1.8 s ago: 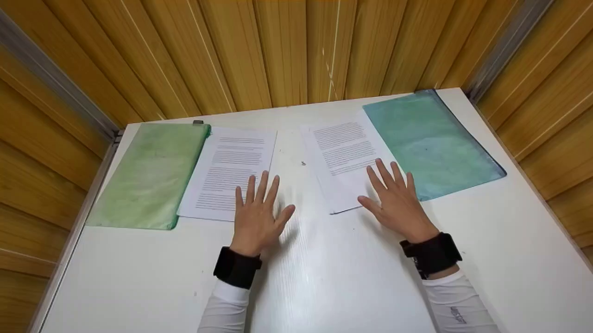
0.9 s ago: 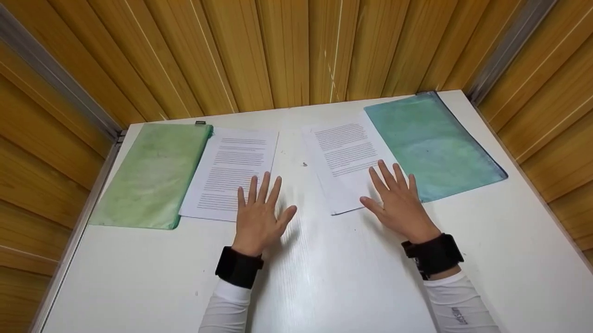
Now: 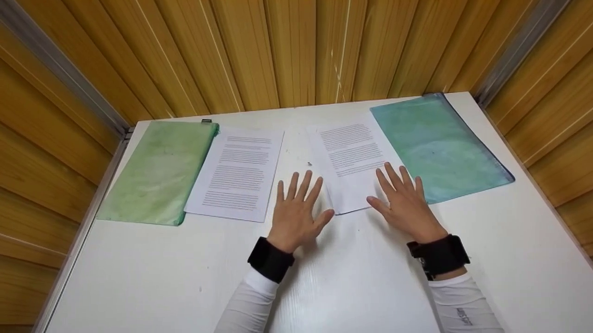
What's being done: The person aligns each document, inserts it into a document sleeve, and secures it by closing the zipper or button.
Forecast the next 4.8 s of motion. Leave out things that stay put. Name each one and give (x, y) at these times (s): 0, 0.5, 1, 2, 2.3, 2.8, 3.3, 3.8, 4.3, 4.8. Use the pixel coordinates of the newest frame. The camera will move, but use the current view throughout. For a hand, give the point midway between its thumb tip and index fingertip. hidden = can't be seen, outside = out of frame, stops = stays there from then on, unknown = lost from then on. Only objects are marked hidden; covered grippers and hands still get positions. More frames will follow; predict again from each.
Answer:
teal mesh document pouch with blue zipper: (441, 149) (441, 149) (441, 149) (445, 161) (446, 165) (442, 175) (448, 180) (449, 173) (447, 161) (453, 157)
left hand: (332, 198) (385, 206) (423, 230) (429, 230) (423, 225) (422, 235) (420, 237) (419, 236) (427, 233) (410, 192)
right hand: (378, 188) (397, 182) (429, 179) (435, 191) (441, 193) (487, 199) (512, 211) (512, 175) (517, 159) (514, 154)

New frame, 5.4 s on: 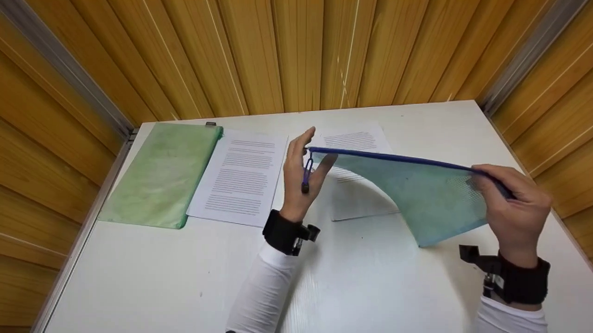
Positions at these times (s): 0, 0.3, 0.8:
teal mesh document pouch with blue zipper: (422, 190) (402, 185) (378, 187)
left hand: (329, 143) (329, 162) (306, 167)
right hand: (483, 174) (473, 170) (451, 170)

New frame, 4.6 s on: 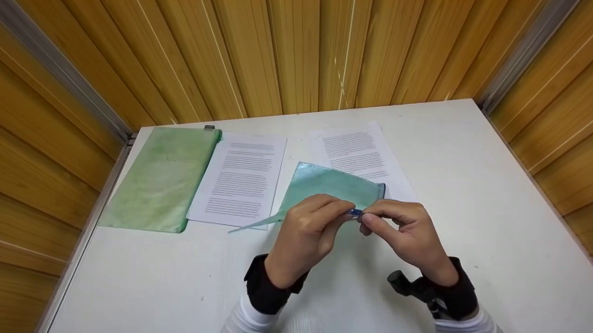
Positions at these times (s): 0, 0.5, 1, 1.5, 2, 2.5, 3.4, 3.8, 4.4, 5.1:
left hand: (361, 215) (353, 209) (348, 206) (342, 201) (332, 196) (325, 194) (313, 189) (312, 186) (303, 183) (297, 183)
right hand: (368, 224) (369, 222) (366, 221) (367, 219) (366, 217) (366, 218) (372, 214) (375, 212) (377, 209) (380, 207)

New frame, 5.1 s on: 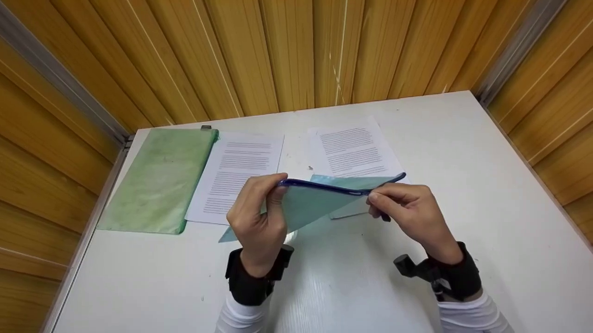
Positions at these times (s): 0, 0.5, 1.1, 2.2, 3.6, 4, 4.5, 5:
teal mesh document pouch with blue zipper: (311, 200) (306, 200) (300, 200) (296, 198) (292, 197) stops
left hand: (290, 183) (275, 179) (261, 178) (249, 174) (235, 173) (227, 174) (228, 174) (220, 174)
right hand: (375, 204) (381, 201) (386, 198) (392, 195) (395, 190) (396, 190) stops

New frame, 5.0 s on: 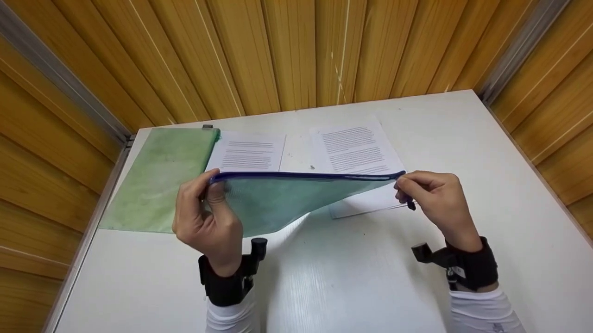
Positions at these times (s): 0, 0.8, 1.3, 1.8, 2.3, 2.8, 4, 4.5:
teal mesh document pouch with blue zipper: (289, 197) (289, 197) (287, 197) (288, 197) (289, 198) (289, 197) (299, 202) (312, 212)
left hand: (221, 174) (218, 175) (214, 175) (216, 175) (216, 175) (219, 175) (247, 172) (268, 177)
right hand: (402, 188) (406, 184) (410, 183) (410, 182) (413, 182) (412, 180) (418, 185) (411, 184)

